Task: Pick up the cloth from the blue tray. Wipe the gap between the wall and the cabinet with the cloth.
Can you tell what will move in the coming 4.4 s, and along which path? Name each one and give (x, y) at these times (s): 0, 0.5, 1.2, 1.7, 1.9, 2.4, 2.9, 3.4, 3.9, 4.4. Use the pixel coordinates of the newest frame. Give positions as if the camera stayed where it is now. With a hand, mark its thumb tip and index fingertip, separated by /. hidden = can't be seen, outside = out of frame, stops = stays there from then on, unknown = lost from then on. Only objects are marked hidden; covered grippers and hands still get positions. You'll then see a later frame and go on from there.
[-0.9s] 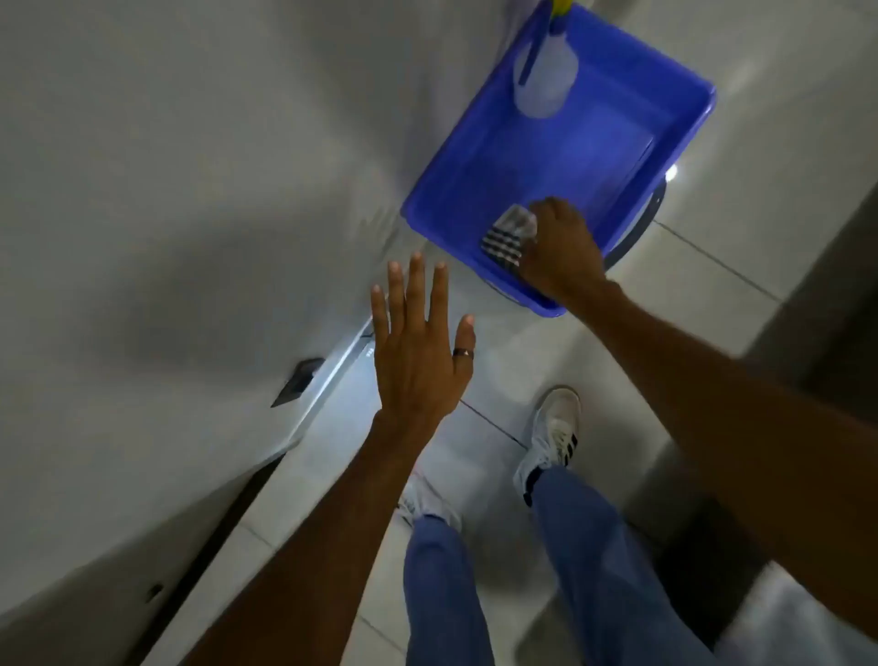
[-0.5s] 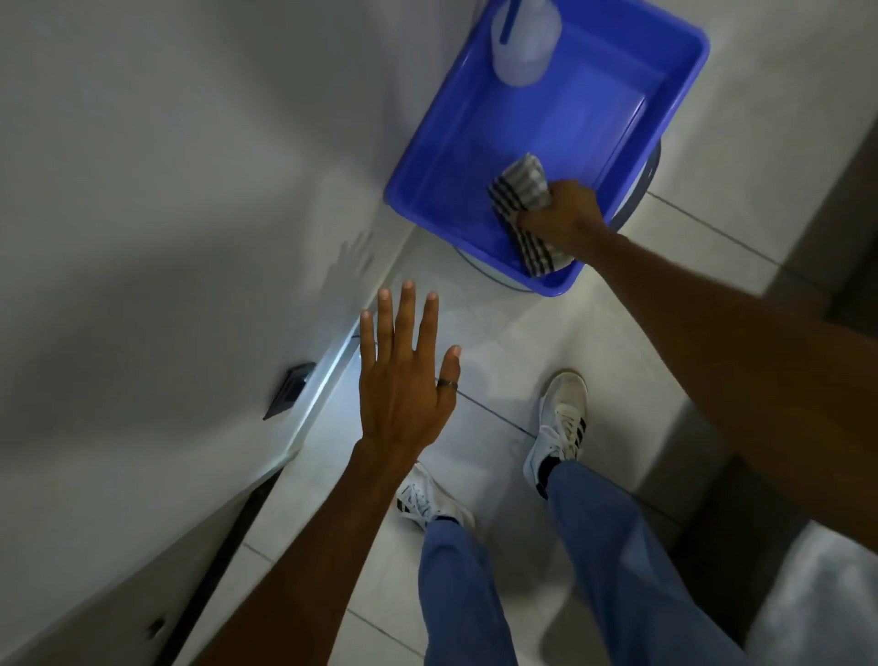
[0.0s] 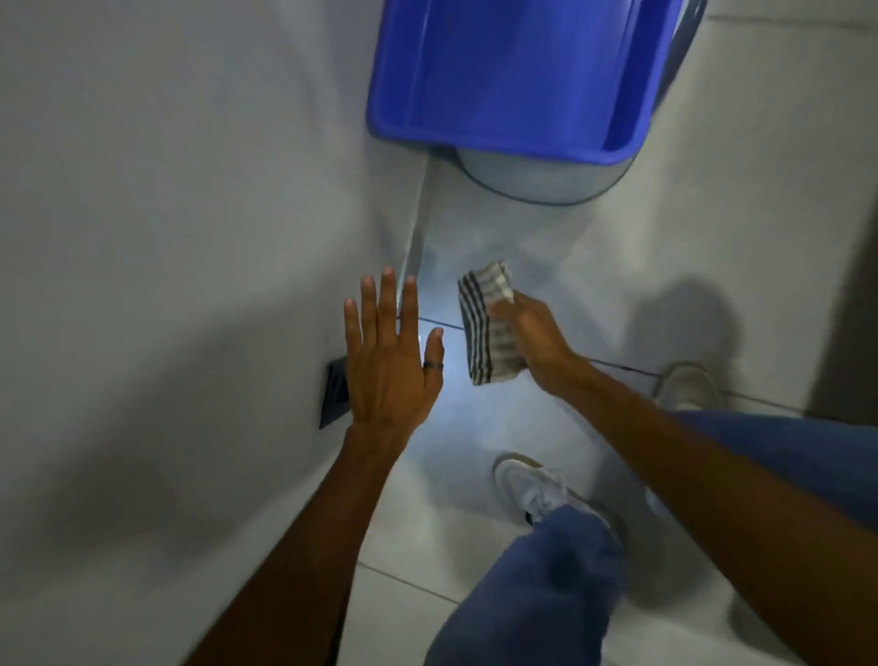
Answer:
black-and-white checkered cloth: (488, 324) (420, 286) (404, 315) (429, 189) (408, 302) (421, 235) (396, 353) (387, 399) (416, 254) (389, 403)
left hand: (435, 326)/(400, 275) (426, 260)/(411, 211) (394, 259)/(397, 210) (397, 259)/(401, 211) (397, 260)/(403, 212) (387, 293)/(380, 246) (346, 409)/(324, 374) stops
right hand: (487, 303)/(482, 303) (400, 306)/(417, 279) (392, 334)/(410, 306) (417, 207)/(441, 189) (396, 323)/(411, 296) (410, 250)/(433, 232) (383, 372)/(405, 344) (375, 418)/(398, 390) (405, 273)/(428, 255) (375, 421)/(401, 390)

